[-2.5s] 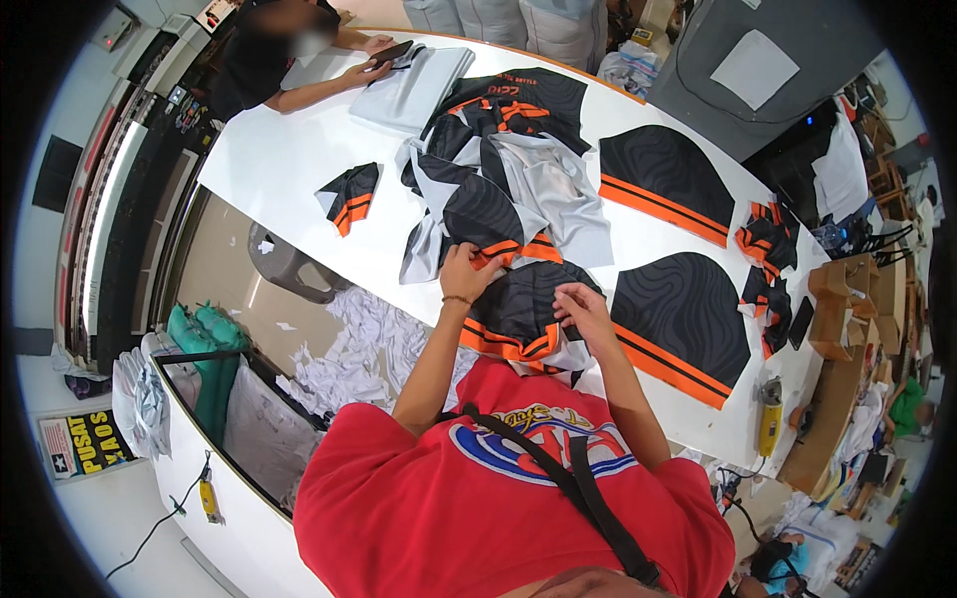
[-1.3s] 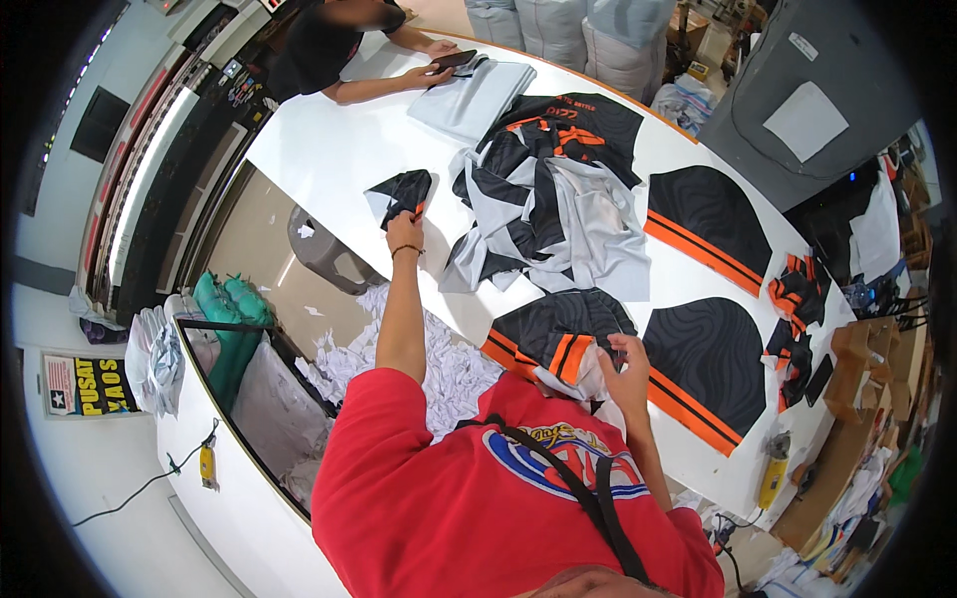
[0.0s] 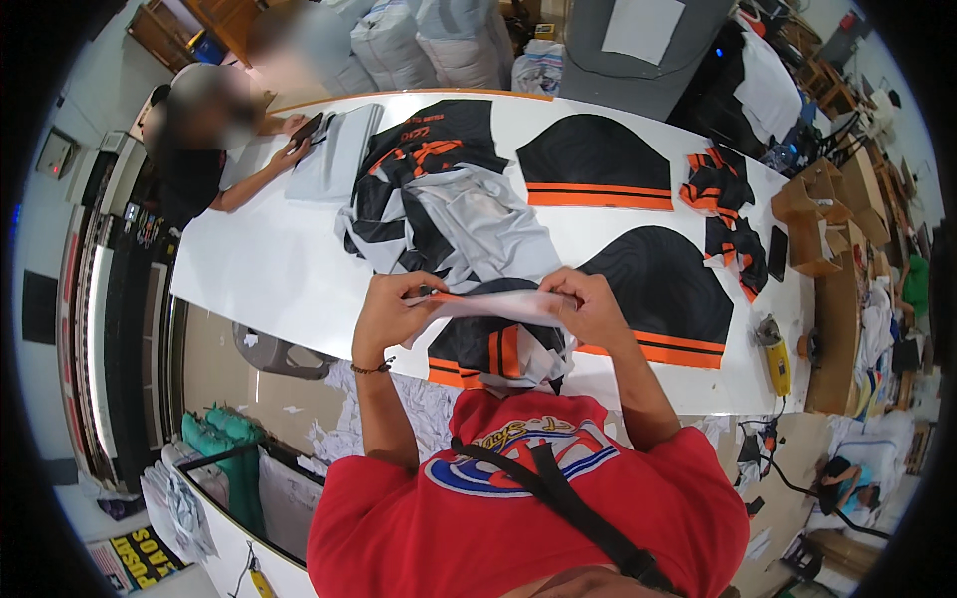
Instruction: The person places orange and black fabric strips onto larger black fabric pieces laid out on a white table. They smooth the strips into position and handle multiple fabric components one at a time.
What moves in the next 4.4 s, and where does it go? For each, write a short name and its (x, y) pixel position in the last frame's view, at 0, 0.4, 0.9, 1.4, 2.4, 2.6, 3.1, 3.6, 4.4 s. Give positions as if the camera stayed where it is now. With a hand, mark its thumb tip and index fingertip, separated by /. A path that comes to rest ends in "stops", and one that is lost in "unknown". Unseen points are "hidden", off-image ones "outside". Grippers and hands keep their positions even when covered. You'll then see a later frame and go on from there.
small black fabric piece with orange stripes: (493, 306) (546, 298) (662, 245) (726, 168) stops
black sleeve panel with orange band: (516, 347) (516, 347) (516, 347) (516, 347) (516, 347) (516, 347) (516, 347) (516, 347) (515, 327)
bundle of black and orange sleeve pieces: (490, 344) (490, 344) (490, 344) (490, 344) (490, 344) (490, 344) (490, 344) (490, 344) (513, 324)
left hand: (445, 303)/(439, 289) (471, 295)/(477, 283) (598, 433)/(659, 370) (593, 526)/(699, 422) (456, 237)/(449, 200) (432, 243)/(436, 207) (450, 278)/(440, 255) (474, 330)/(462, 308) (498, 351)/(479, 326)
right hand: (548, 298)/(549, 293) (640, 294)/(633, 278) (690, 225)/(691, 205) (675, 254)/(679, 242) (662, 374)/(652, 387) (668, 375)/(662, 383) (665, 373)/(660, 381) (673, 375)/(670, 384) (512, 366)/(521, 317)

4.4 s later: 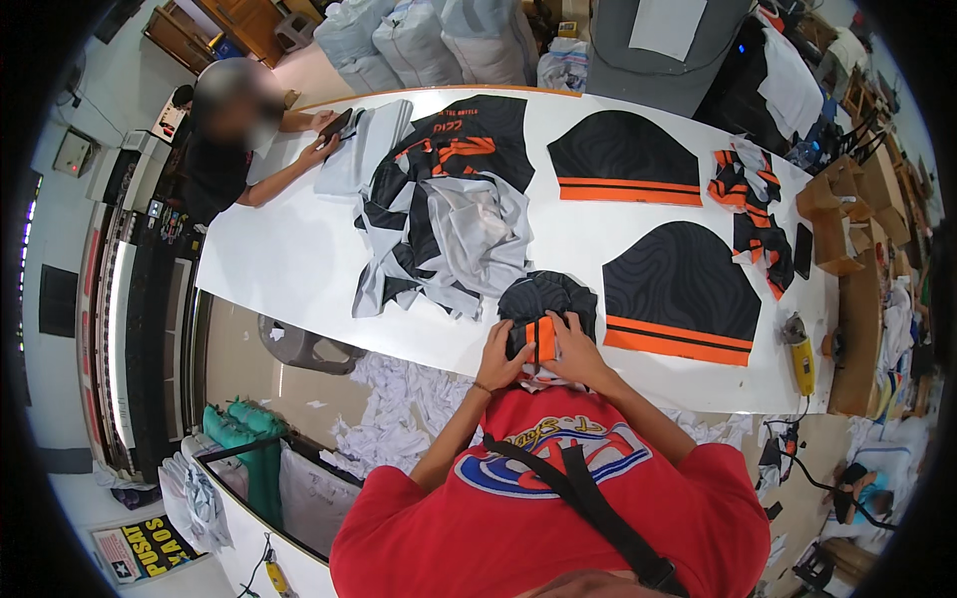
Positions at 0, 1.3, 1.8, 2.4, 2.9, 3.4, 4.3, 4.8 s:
black sleeve panel with orange band: (547, 321) (533, 307) (535, 305) (535, 305) (535, 305) (535, 305) (557, 318) (651, 312)
bundle of black and orange sleeve pieces: (546, 318) (553, 301) stops
left hand: (530, 345)/(512, 321) (522, 315)/(496, 276) (608, 352)/(614, 336) (611, 345)/(615, 340) (578, 332)/(582, 324) (475, 297)/(473, 290) (505, 290)/(509, 279) (595, 277)/(588, 267)
right hand: (544, 361)/(553, 311) (652, 308)/(655, 304) (737, 350)/(743, 356) (757, 331)/(758, 343) (742, 348)/(754, 352) (648, 305)/(650, 303) (596, 308)/(599, 307) (720, 324)/(724, 313)

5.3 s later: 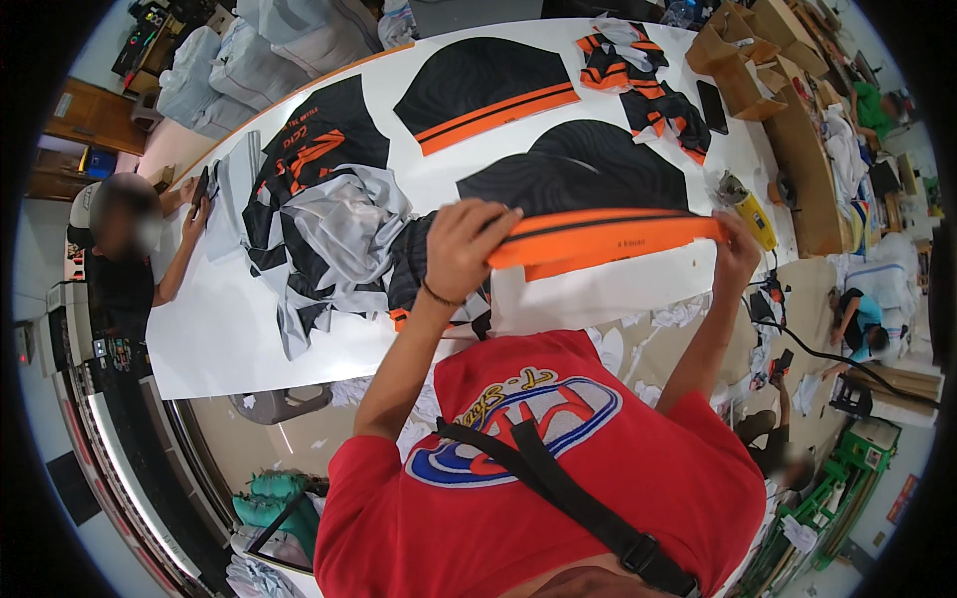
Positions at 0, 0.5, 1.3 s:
black sleeve panel with orange band: (583, 209) (574, 236) (576, 240)
left hand: (499, 239)/(512, 216) (473, 274)/(485, 265) (429, 326)/(407, 306)
right hand: (710, 232)/(712, 216) (657, 271)/(662, 264) (444, 279)/(437, 273)

